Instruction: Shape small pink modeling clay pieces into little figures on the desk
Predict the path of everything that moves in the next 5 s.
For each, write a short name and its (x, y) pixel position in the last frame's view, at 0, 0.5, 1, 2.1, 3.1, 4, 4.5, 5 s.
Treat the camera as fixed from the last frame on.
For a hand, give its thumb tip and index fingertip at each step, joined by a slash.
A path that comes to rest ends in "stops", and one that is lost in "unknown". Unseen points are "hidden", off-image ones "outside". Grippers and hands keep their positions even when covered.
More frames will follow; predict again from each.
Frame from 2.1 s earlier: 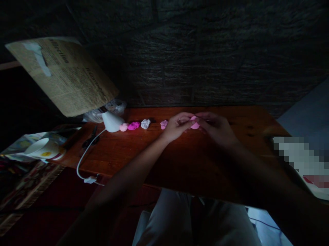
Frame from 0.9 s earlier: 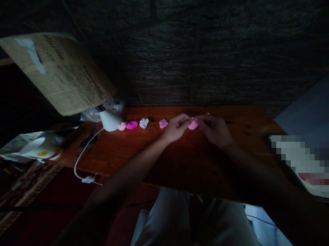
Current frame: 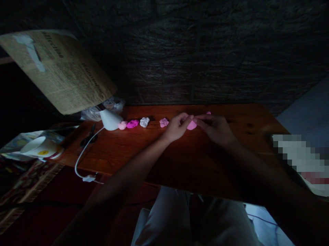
left hand: (194, 115)/(189, 123) (197, 116)/(188, 125) (194, 113)/(189, 126) (194, 117)/(190, 122) (191, 117)/(189, 123) (196, 120)/(191, 127) (196, 118)/(193, 126) (198, 124)/(199, 129)
right hand: (191, 118)/(190, 122) (193, 116)/(194, 124) (195, 117)/(201, 126) (193, 117)/(192, 118) (191, 119)/(191, 122) (194, 116)/(191, 120) (194, 115)/(193, 118) (196, 117)/(203, 133)

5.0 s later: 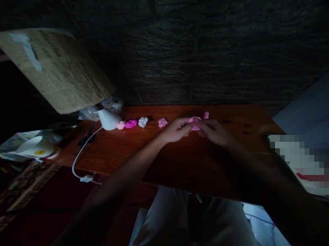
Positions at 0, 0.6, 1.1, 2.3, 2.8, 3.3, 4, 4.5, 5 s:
flattened pink clay piece: (195, 123) (193, 121) (190, 120) (190, 121) (190, 118) (190, 117) (189, 124) (187, 121) (189, 124)
left hand: (196, 124)/(197, 129) (193, 112)/(192, 126) (192, 114)/(188, 125) (196, 115)/(193, 125) (195, 116)/(187, 126) (193, 116)/(181, 131) (195, 118)/(187, 127) (192, 115)/(184, 124) (193, 122)/(190, 122)
right hand: (194, 117)/(201, 133) (191, 117)/(191, 132) (193, 114)/(193, 130) (188, 120)/(188, 129) (188, 124)/(191, 132) (190, 124)/(192, 131) (190, 126)/(191, 133) (189, 121)/(192, 130) (192, 124)/(194, 131)

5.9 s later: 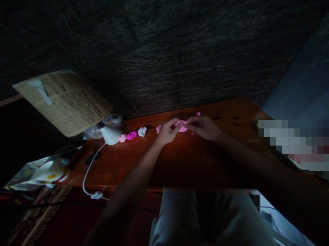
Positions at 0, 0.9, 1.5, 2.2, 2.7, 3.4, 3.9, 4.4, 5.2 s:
left hand: (185, 122)/(181, 128) (186, 122)/(183, 127) (185, 121)/(181, 127) (184, 121)/(181, 127) (184, 121)/(182, 122) (184, 121)/(182, 120) (183, 123)/(181, 123) (184, 123)/(181, 122) (185, 122)/(181, 120)
right hand: (183, 125)/(184, 128) (185, 122)/(184, 124) (184, 123)/(182, 125) (183, 123)/(182, 125) (186, 122)/(182, 119) (187, 122)/(183, 122) (185, 124)/(181, 123) (187, 123)/(183, 122) (187, 121)/(184, 120)

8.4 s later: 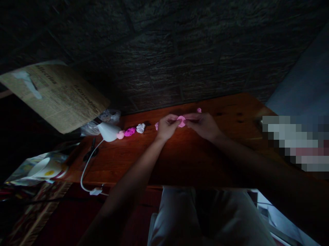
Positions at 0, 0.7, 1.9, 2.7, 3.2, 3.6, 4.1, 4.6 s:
left hand: (183, 120)/(179, 121) (185, 121)/(181, 122) (184, 117)/(183, 118) (184, 115)/(183, 122) (184, 115)/(183, 126) (182, 117)/(178, 126) (184, 116)/(179, 127) (186, 119)/(183, 129)

